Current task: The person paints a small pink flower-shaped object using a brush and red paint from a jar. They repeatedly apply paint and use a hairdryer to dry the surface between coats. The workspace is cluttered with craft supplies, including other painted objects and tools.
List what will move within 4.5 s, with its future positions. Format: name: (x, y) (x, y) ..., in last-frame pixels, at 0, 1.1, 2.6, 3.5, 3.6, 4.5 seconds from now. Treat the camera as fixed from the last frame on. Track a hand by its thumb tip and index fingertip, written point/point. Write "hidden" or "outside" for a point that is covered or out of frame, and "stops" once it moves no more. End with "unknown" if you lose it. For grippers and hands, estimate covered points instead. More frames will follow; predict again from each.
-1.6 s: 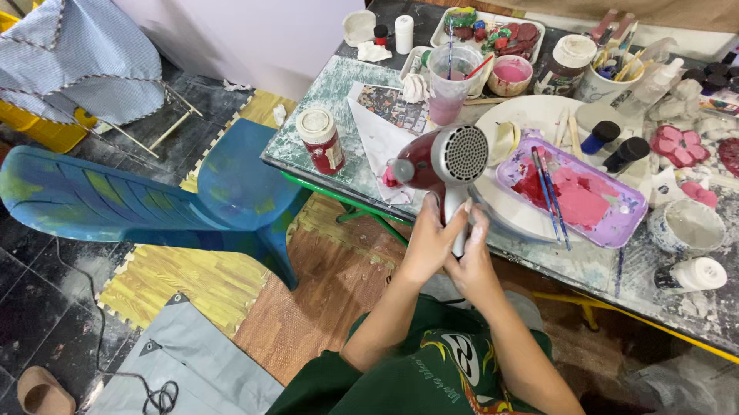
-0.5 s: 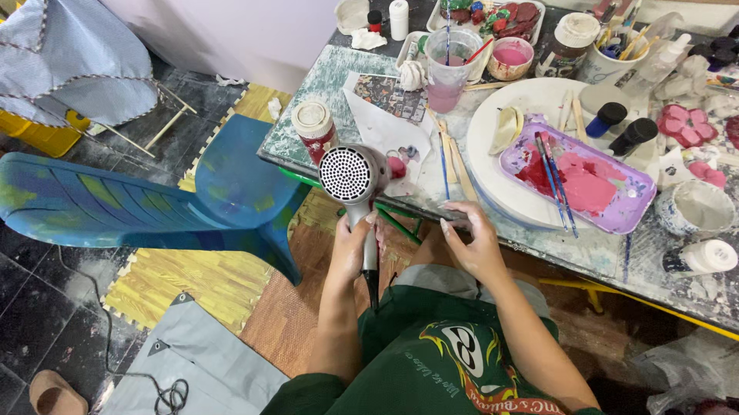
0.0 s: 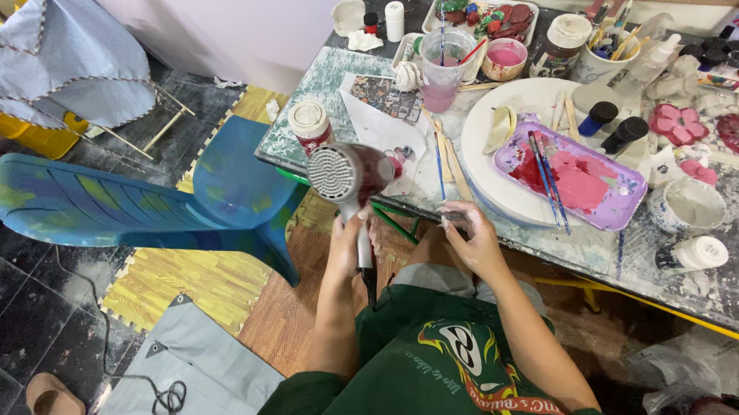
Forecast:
red and silver hair dryer: (350, 184) (431, 166) (417, 153) (420, 160) (416, 165) (359, 193)
left hand: (365, 213)/(371, 219) (445, 202)/(446, 190) (434, 187)/(438, 176) (432, 199)/(429, 189) (419, 200)/(409, 192) (385, 207)/(328, 169)
right hand: (446, 225)/(446, 205) (456, 214)/(457, 193) (445, 202)/(443, 184) (446, 211)/(449, 184) (442, 218)/(445, 192) (378, 250)/(393, 211)

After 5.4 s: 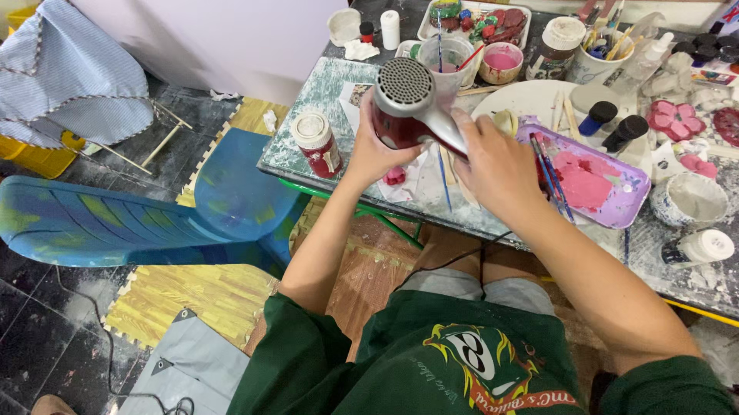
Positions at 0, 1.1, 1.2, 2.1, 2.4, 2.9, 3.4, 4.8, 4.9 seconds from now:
red and silver hair dryer: (409, 108) (400, 143) (411, 154) (413, 142) (422, 140) (434, 124) (416, 133) (355, 204) (353, 205)
left hand: (423, 149)/(383, 83) (422, 178)/(369, 123) (428, 184)/(379, 127) (420, 180)/(387, 113) (418, 184)/(389, 123) (361, 154)/(375, 149) (360, 157)/(377, 154) (385, 190)/(363, 161) (384, 189)/(359, 159)
right hand: (461, 164)/(460, 113) (451, 186)/(454, 147) (455, 196)/(460, 158) (446, 194)/(456, 154) (464, 187)/(472, 155) (460, 179)/(479, 141) (449, 181)/(463, 140) (388, 264)/(396, 220) (387, 266)/(395, 223)

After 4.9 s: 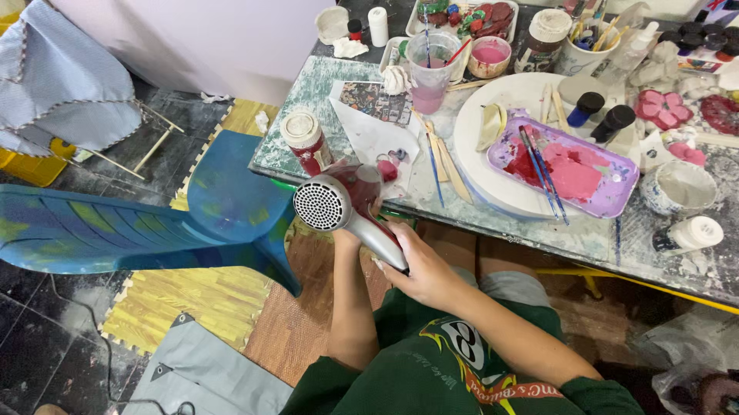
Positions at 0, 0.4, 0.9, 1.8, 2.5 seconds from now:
red and silver hair dryer: (344, 206) (345, 200) (420, 116) (401, 93) (396, 96)
left hand: (375, 189)/(350, 160) (381, 188)/(356, 160) (408, 163)/(382, 103) (407, 126)/(382, 86) (397, 134)/(388, 104)
right hand: (380, 266)/(386, 223) (382, 264)/(387, 219) (447, 179)/(461, 125) (436, 129)/(454, 88) (443, 130)/(451, 86)

